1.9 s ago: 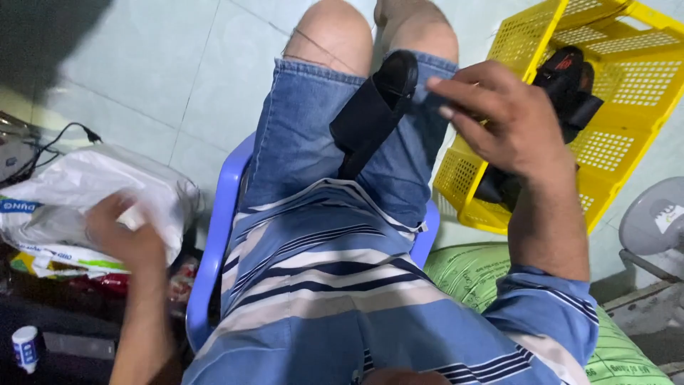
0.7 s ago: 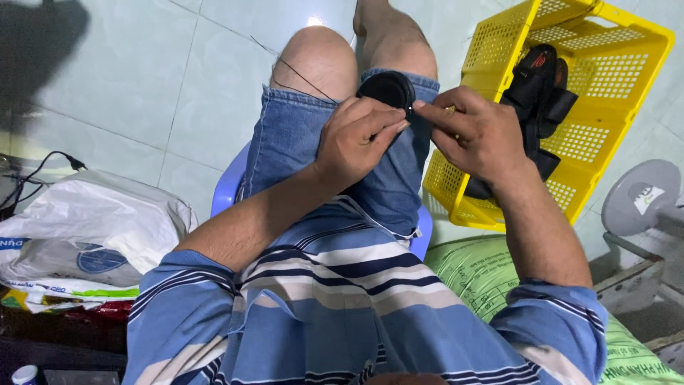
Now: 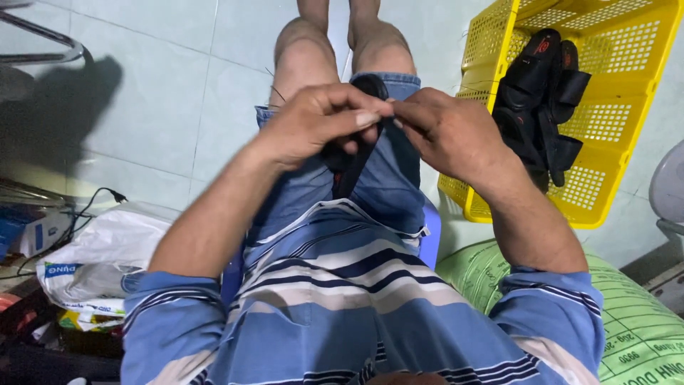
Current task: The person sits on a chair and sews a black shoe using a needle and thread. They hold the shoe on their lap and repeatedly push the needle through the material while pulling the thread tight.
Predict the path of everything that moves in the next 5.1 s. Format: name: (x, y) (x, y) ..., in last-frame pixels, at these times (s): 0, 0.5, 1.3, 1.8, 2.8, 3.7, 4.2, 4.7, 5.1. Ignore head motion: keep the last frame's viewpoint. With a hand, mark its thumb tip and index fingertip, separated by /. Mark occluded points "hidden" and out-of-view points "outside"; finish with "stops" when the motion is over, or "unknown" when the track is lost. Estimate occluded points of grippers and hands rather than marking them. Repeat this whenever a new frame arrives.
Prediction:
black slide sandal: (358, 144) (356, 132) (342, 128) (342, 129) (344, 130) (346, 129) (354, 113) (354, 115) (346, 122)
sewing awl with hooked needle: (393, 111) (378, 99) (417, 96) (420, 85) (407, 99) (406, 102) (402, 131) (405, 141) (398, 127)
thin dark thread: (276, 88) (321, 94) (376, 103) (375, 97) (372, 101) (371, 98) (418, 49) (376, 140) (223, 83)
left hand: (374, 116)/(387, 107) (356, 111)/(386, 82) (362, 117)/(365, 78) (340, 113)/(345, 69) (315, 115)/(326, 111) (351, 92)/(354, 82) (364, 137)/(361, 100) (370, 155)/(379, 133) (191, 99)/(162, 82)
right hand: (404, 121)/(386, 103) (394, 124)/(380, 96) (388, 103)/(389, 101) (393, 91)/(397, 79) (382, 99)/(382, 90) (379, 96)/(374, 94) (383, 128)/(381, 120) (383, 148)/(389, 146) (424, 128)/(410, 105)

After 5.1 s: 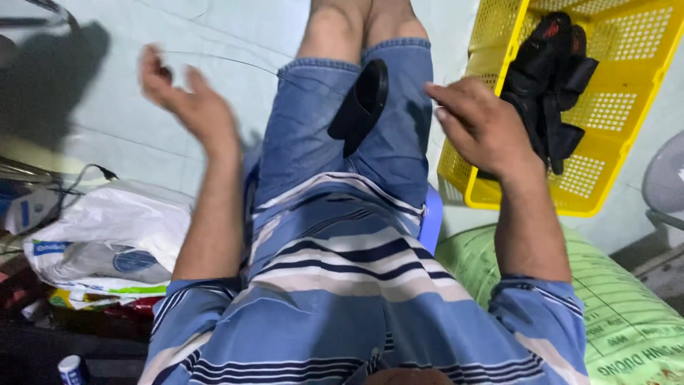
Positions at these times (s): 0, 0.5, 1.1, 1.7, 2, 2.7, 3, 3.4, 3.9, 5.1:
black slide sandal: (360, 107) (371, 98) (375, 81) (376, 80) (375, 102) (373, 111) (366, 110) (365, 107) (363, 108) (358, 111)
sewing awl with hooked needle: (415, 115) (408, 98) (393, 96) (399, 93) (399, 97) (418, 99) (429, 100) (425, 104) (405, 110) (425, 103)
thin dark thread: (230, 60) (259, 70) (304, 85) (303, 85) (464, 70) (416, 90) (391, 101) (391, 105) (365, 102) (385, 98)
left hand: (195, 75)/(165, 55) (379, 123)/(377, 95) (385, 106)/(386, 98) (390, 102)/(393, 96) (359, 116)/(360, 110) (385, 93)/(405, 84) (362, 95)/(381, 68) (364, 112)/(370, 70) (352, 116)/(355, 72) (340, 90)/(362, 97)
right hand: (442, 117)/(429, 91) (407, 117)/(388, 94) (421, 115)/(399, 95) (411, 100)/(403, 94) (409, 106)/(400, 95) (418, 131)/(399, 95) (402, 111)/(406, 89) (395, 108)/(399, 109) (376, 107)/(369, 101) (396, 100)/(388, 91)

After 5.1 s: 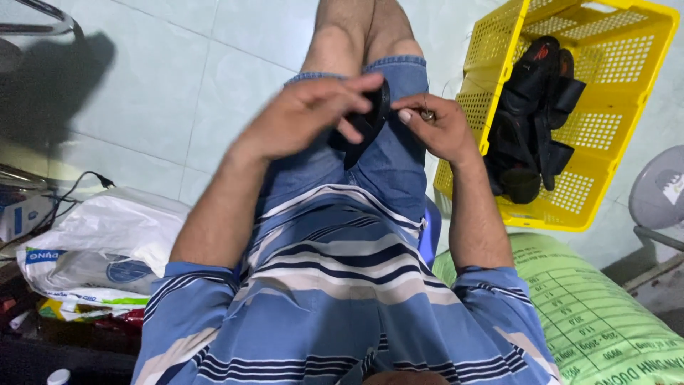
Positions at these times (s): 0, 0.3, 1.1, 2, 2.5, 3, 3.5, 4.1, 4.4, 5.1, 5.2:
black slide sandal: (367, 122) (367, 120) (366, 116) (374, 89) (372, 115) (377, 118) (367, 125) (370, 117) (368, 117) (361, 119) (362, 121)
sewing awl with hooked needle: (427, 114) (428, 113) (391, 103) (394, 101) (396, 102) (396, 104) (419, 99) (449, 93) (439, 93) (612, 91) (583, 93)
thin dark thread: (389, 109) (389, 105) hidden (313, 75) (311, 65) (311, 66) (411, 98) (403, 99) (388, 102) (456, 93) (434, 94)
left hand: (350, 102)/(370, 109) (368, 105)/(378, 94) (343, 113)/(363, 81) (387, 108)/(388, 103) (359, 114)/(355, 113) (377, 101)/(376, 86) (377, 90)/(402, 83) (368, 119)/(380, 83) (358, 117)/(368, 79) (340, 107)/(358, 101) (340, 119)/(353, 112)
right hand: (400, 112)/(393, 103) (401, 112)/(396, 106) (412, 117)/(392, 100) (412, 106)/(398, 97) (406, 109)/(398, 99) (404, 116)/(399, 100) (442, 116)/(430, 93) (424, 87)/(421, 89) (422, 92)/(418, 107) (670, 61)/(663, 47) (525, 68)/(524, 62)

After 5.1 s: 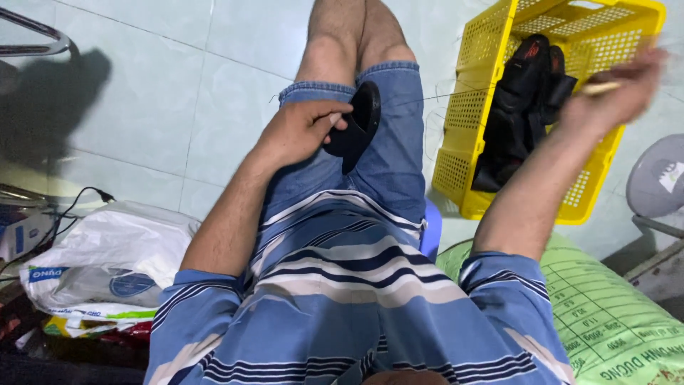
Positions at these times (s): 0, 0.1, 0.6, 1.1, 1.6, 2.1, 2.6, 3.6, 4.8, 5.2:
black slide sandal: (357, 125) (357, 128) (358, 124) (358, 124) (359, 126) (362, 132) (362, 125) (376, 109) (362, 112) (365, 106)
sewing awl with hooked needle: (601, 88) (572, 91) (412, 110) (427, 121) (413, 117) (427, 135) (410, 116) (444, 119) (387, 127) (399, 121)
thin dark thread: (449, 94) (427, 97) (383, 109) (394, 109) (380, 117) (377, 112) (375, 107) (469, 83) (298, 126) (302, 124)
left hand: (335, 115)/(353, 108) (336, 127)/(349, 119) (330, 86)/(340, 102) (258, 67)/(253, 67) (353, 120)/(356, 108) (355, 111)/(372, 94) (357, 107)/(365, 95) (397, 148)/(395, 113) (372, 133)/(377, 126) (388, 127)/(393, 122)
right hand: (655, 57)/(647, 44) (515, 68)/(514, 63) (385, 114)/(385, 112) (407, 129)/(406, 118) (384, 122)/(388, 89) (393, 142)/(400, 103) (382, 113)/(385, 113) (412, 117)/(422, 119) (409, 139)/(391, 126) (414, 134)/(403, 122)

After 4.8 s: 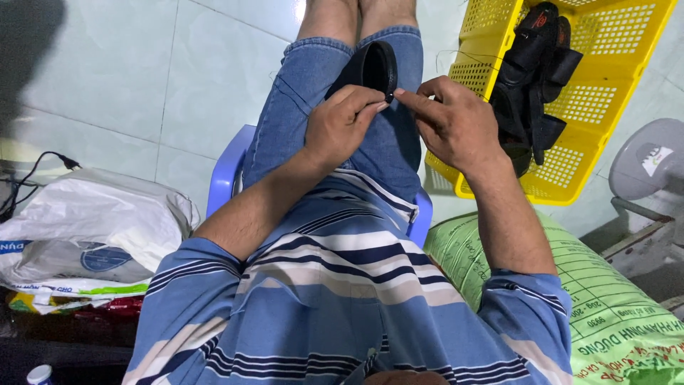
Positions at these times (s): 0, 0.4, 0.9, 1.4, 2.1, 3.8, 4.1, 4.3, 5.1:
black slide sandal: (369, 77) (374, 72) (378, 74) (381, 67) (374, 76) (369, 82) (364, 82) (367, 79) (376, 78)
sewing awl with hooked needle: (395, 96) (407, 90) (403, 88) (403, 92) (438, 108) hidden hidden (445, 103) (443, 102)
thin dark thread: (294, 91) (299, 89) (380, 70) (477, 48) (403, 102) (442, 85) (430, 97) (420, 91) (396, 101)
left hand: (378, 103)/(385, 96) (396, 97)/(403, 91) (364, 109)/(363, 107) (380, 101)/(399, 86) (375, 108)/(385, 78) (364, 84)/(370, 78) (355, 113)/(364, 110) (350, 116)/(363, 112) (383, 96)/(385, 83)
right hand: (419, 112)/(400, 96) (423, 106)/(412, 92) (412, 97)/(406, 87) (410, 103)/(405, 87) (413, 114)/(411, 109) (545, 69)/(541, 63) (570, 24)/(597, 30) (426, 112)/(429, 65) (408, 109)/(401, 100)

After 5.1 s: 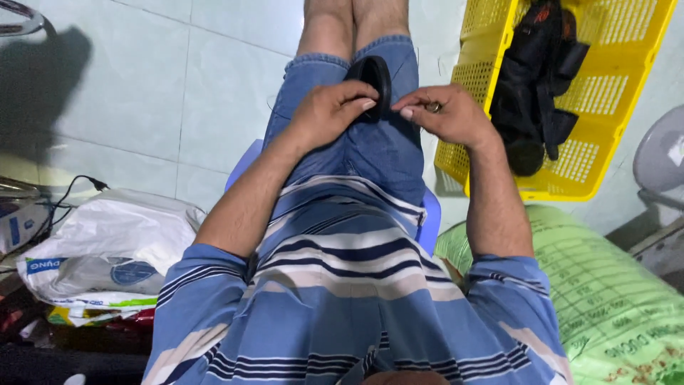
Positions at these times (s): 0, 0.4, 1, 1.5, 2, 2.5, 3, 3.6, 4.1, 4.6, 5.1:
sewing awl with hooked needle: (433, 106) (426, 103) (389, 103) (390, 100) (398, 102) (397, 100) (396, 102) (400, 102) (398, 102) stops
thin dark thread: (388, 108) (390, 113) (456, 60) (296, 94) (302, 100) (453, 57) (300, 90) (465, 57) (305, 101) (302, 95) (268, 91)
left hand: (374, 105)/(376, 92) (381, 123)/(386, 102) (373, 119)/(371, 97) (377, 112)/(382, 101) (387, 113)/(391, 105) (359, 119)/(361, 118) (375, 111)/(392, 87) (331, 96)/(344, 83) (385, 112)/(387, 104) (371, 120)/(373, 113) (371, 104)/(374, 82)
right hand: (400, 115)/(392, 107) (402, 105)/(404, 100) (412, 113)/(393, 101) (414, 108)/(394, 97) (419, 115)/(401, 98) (410, 109)/(400, 99) (404, 113)/(398, 97) (416, 112)/(403, 100) (420, 118)/(397, 102) (410, 112)/(398, 100) (401, 113)/(396, 101)

